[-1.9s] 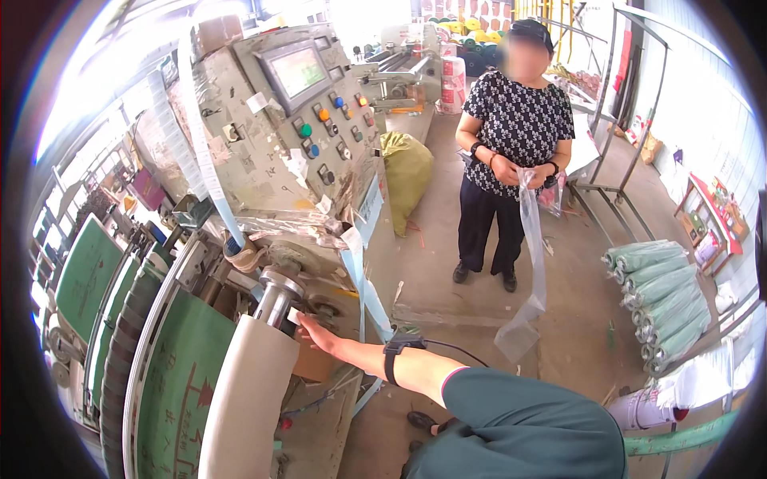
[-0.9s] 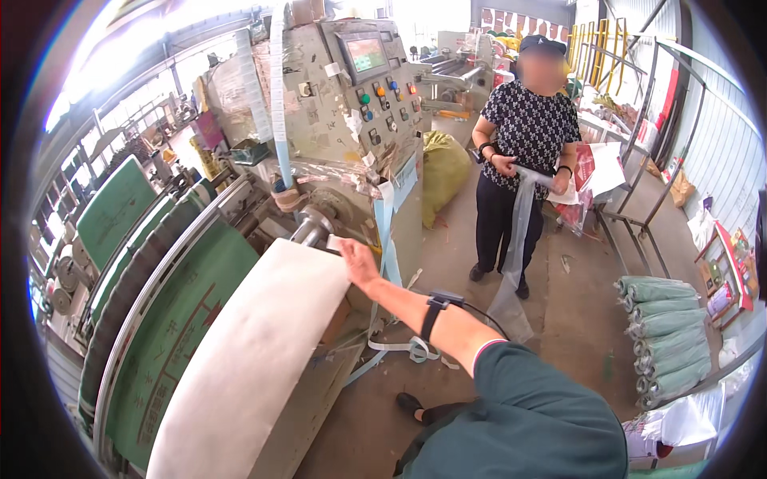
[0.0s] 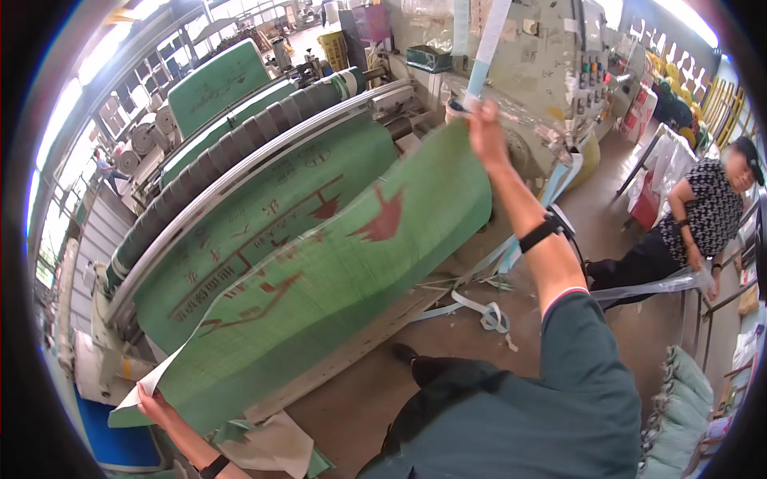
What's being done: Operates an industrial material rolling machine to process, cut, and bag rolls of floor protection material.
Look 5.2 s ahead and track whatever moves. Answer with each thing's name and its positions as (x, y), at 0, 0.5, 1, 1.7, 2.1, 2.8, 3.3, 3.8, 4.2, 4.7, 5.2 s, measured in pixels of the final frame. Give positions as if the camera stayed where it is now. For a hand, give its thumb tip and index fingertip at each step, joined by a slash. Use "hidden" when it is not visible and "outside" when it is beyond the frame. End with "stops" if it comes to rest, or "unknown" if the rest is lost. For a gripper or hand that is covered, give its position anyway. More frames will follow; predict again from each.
green floor protection roll with white backing: (318, 293) (283, 317) (267, 358) (291, 288) (279, 287) (277, 302) (262, 311) (314, 282) (352, 258) (346, 275) (275, 380)
small white sticker label: hidden hidden hidden (212, 265) (220, 296) (329, 250) (338, 260) (338, 260) (338, 260) (338, 260) hidden
small white sticker label: (471, 104) (254, 253) (244, 245) (221, 225) (227, 253) (248, 287) (264, 310) (270, 312) (254, 316) (254, 316) hidden
left hand: (137, 379)/(142, 378) (173, 378)/(167, 374) (320, 372)/(307, 371) (226, 314)/(223, 311) (218, 302)/(213, 296) (247, 359)/(237, 328) (291, 326)/(274, 287) (290, 332)/(275, 304) (286, 351)/(281, 336) (289, 355)/(299, 335) (181, 399)/(189, 388)
right hand: (472, 114)/(471, 114) (262, 254)/(274, 260) (294, 287)/(319, 310) (219, 263)/(238, 222) (232, 292)/(246, 250) (346, 268)/(326, 242) (290, 325)/(294, 300) (305, 320)/(286, 314) (349, 265)/(359, 227) (441, 179)/(453, 171) (161, 439)/(147, 416)

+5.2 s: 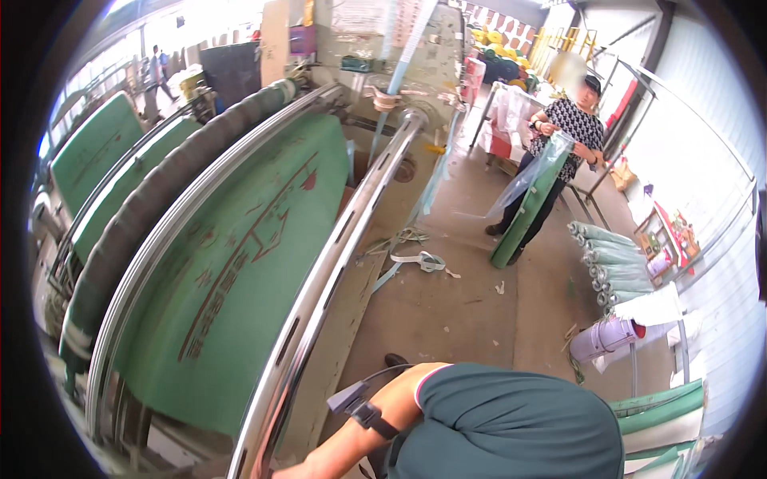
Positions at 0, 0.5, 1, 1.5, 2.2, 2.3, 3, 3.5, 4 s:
green floor protection roll with white backing: (347, 343) (354, 473) (391, 337) (465, 210) (481, 133) (476, 143) (456, 142) stops
left hand: (273, 448)/(268, 429) (287, 451)/(291, 437) (396, 336)/(405, 329) (476, 216)/(484, 217) (484, 132)/(494, 135) (481, 138)/(487, 142) (336, 207)/(327, 209) (340, 201)/(332, 208) (287, 257)/(281, 264)
right hand: outside (391, 425)/(374, 413) (494, 346)/(470, 319) (516, 201)/(513, 189) (494, 120)/(495, 115) (480, 118)/(481, 112) (468, 183)/(468, 178) (435, 216)/(429, 213) (465, 230)/(465, 233)

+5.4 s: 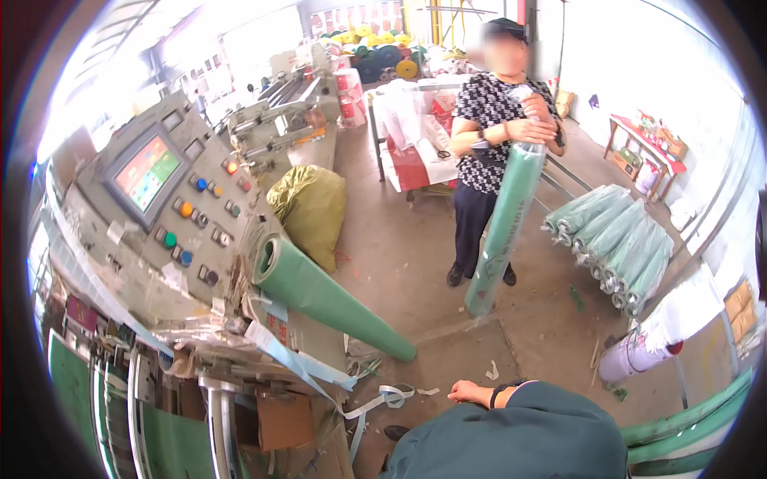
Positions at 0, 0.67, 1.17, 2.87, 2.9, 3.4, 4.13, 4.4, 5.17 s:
green floor protection sheet with white backing: (180, 443) (180, 443) (180, 443) outside outside outside outside outside outside
right hand: (446, 399)/(452, 399) (227, 420)/(224, 408) (288, 473)/(286, 473) (183, 393)/(191, 404) (183, 399)/(193, 409) outside (201, 297)/(196, 252) (203, 298)/(195, 252) (252, 241)/(252, 223)

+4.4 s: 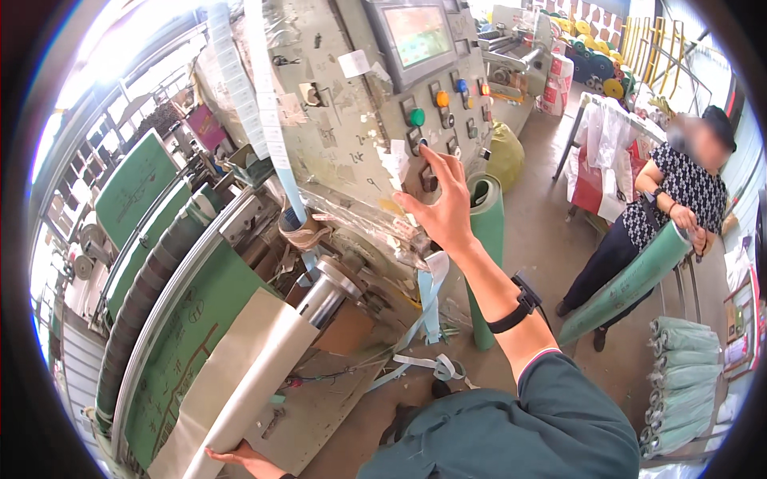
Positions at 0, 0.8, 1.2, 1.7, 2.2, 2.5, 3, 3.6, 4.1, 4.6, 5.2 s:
green floor protection sheet with white backing: (246, 383) (227, 394) (224, 406) (264, 358) (267, 333) (268, 333) (235, 416) stops
small white sticker label: hidden hidden hidden hidden hidden hidden hidden hidden hidden (292, 169) (375, 345)
left hand: (203, 448)/(207, 436) (207, 446)/(212, 429) (209, 454)/(214, 439) (205, 436)/(209, 421) (217, 371)/(200, 375) (216, 367)/(199, 370) (213, 365)/(197, 369) (208, 371)/(193, 372) (363, 427)/(357, 421) (342, 448)/(337, 444) (356, 413)/(353, 404)
right hand: (402, 196)/(425, 147) (471, 171)/(476, 154) (476, 162)/(469, 148) (458, 173)/(453, 159) (407, 237)/(434, 194) (400, 241)/(431, 195) (401, 238)/(432, 193) (415, 241)/(441, 201) (308, 217)/(305, 207) (295, 163)/(289, 157) (388, 342)/(386, 340)

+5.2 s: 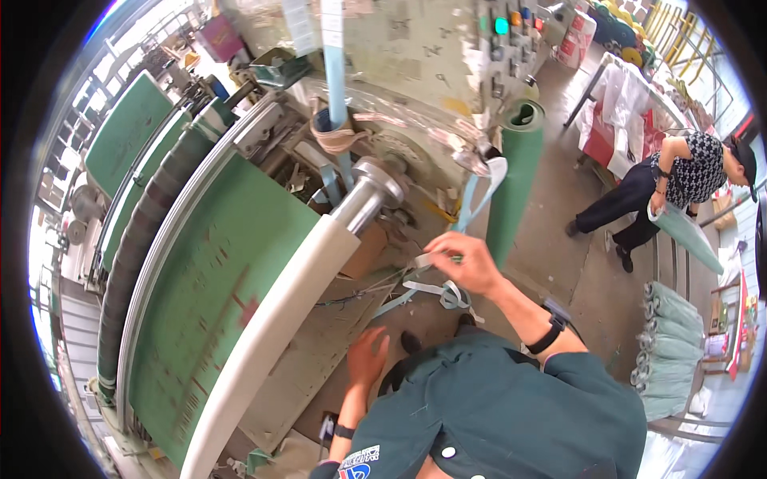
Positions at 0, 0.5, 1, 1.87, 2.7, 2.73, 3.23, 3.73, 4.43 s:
small white sticker label: (422, 261) (539, 200) hidden hidden hidden hidden hidden hidden hidden
small white sticker label: hidden (492, 178) (484, 175) hidden (540, 314) (541, 313) (539, 326) stops
left hand: (387, 339)/(383, 331) (499, 185)/(496, 187) (482, 178)/(486, 177) (413, 276)/(393, 268) (342, 247)/(312, 245) (343, 244)/(313, 241) (357, 206)/(331, 196) (351, 202)/(326, 192) (312, 234)/(288, 229)
right hand: (436, 257)/(434, 256) (544, 196)/(519, 206) (505, 189)/(501, 172) (519, 274)/(519, 262) (544, 316)/(555, 311) (545, 315)/(556, 311) (544, 325)/(554, 321) (544, 330)/(550, 324) (548, 326)/(557, 321)

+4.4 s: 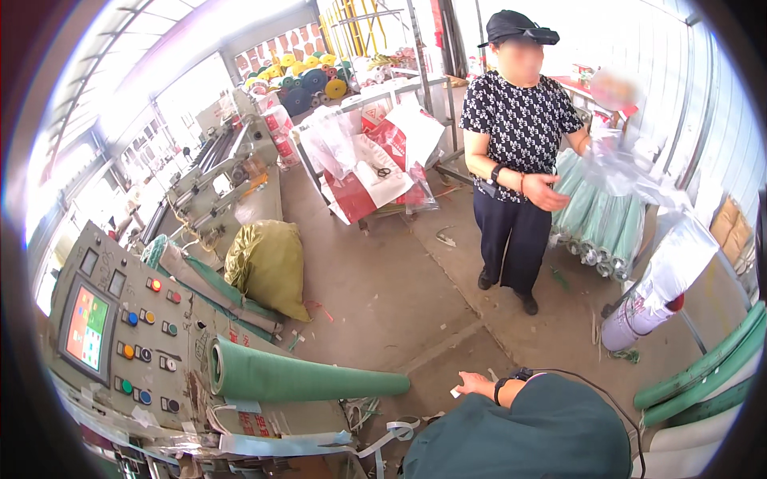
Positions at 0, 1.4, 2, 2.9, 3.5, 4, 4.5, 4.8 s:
small white sticker label: (455, 393) (448, 440) (487, 404) (412, 440) (417, 451) (415, 456) (404, 445) (398, 439)
right hand: (455, 390)/(459, 374) (448, 436)/(442, 423) (483, 406)/(476, 394) (413, 436)/(398, 427) (416, 452)/(418, 436) (416, 455)/(410, 440) (400, 449)/(400, 442) (372, 447)/(369, 435)

